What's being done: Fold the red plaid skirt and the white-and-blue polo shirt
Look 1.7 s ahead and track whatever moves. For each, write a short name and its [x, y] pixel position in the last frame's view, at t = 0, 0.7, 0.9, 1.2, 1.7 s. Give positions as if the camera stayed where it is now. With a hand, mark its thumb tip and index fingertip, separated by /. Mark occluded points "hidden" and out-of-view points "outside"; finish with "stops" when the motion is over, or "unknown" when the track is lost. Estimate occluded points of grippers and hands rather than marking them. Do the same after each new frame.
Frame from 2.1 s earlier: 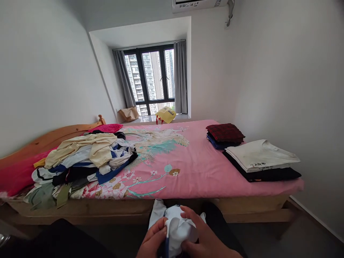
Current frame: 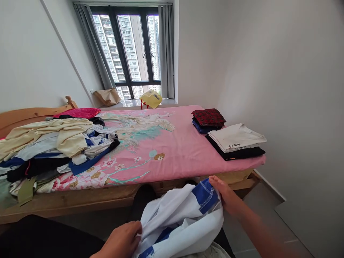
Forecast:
white-and-blue polo shirt: [182, 221] [191, 216] [183, 210] [182, 204] [195, 204]
left hand: [136, 238]/[142, 236] [183, 207]/[180, 194] [160, 181]/[164, 182] [156, 192]/[155, 188] [139, 195]/[139, 195]
right hand: [209, 184]/[207, 183] [194, 180]/[191, 179] [195, 192]/[192, 177] [214, 177]/[205, 173] [233, 181]/[227, 182]

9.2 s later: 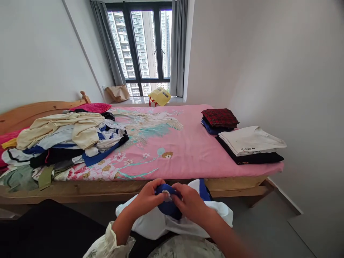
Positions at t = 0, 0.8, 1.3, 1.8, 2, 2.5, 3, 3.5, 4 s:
white-and-blue polo shirt: [175, 211] [188, 203] [190, 200] [186, 209] [193, 204] [186, 218] [195, 202] [201, 215] [205, 216]
left hand: [165, 192]/[165, 191] [150, 155]/[152, 161] [170, 171]/[172, 170] [191, 178]/[193, 172] [176, 199]/[180, 192] [186, 190]/[195, 185] [170, 183]/[175, 187] [194, 214]/[190, 184] [187, 202]/[189, 196]
right hand: [173, 197]/[171, 190] [200, 174]/[195, 167] [205, 189]/[199, 186] [196, 181]/[191, 165] [207, 174]/[202, 169] [195, 190]/[187, 172] [220, 169]/[214, 163] [205, 178]/[198, 171] [226, 183]/[216, 182]

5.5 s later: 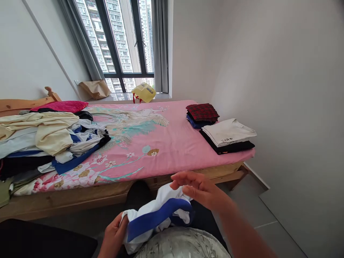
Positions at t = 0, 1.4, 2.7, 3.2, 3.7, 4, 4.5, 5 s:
white-and-blue polo shirt: [159, 216] [137, 224] hidden [161, 165] [162, 168] [166, 184] [165, 183] [161, 181]
left hand: [131, 215]/[130, 218] [103, 235]/[107, 235] unknown
right hand: [182, 188]/[172, 179] [151, 206]/[145, 204] unknown

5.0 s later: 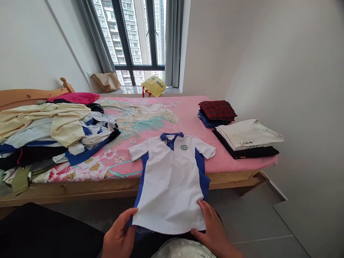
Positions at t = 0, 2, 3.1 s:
white-and-blue polo shirt: [172, 183] [174, 196] [172, 177]
right hand: [197, 228]/[198, 202] [220, 208]/[218, 210] unknown

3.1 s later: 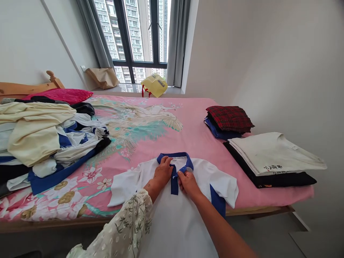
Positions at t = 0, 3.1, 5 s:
left hand: [171, 166]/[173, 161] [171, 180]/[170, 180] [171, 180]/[171, 179]

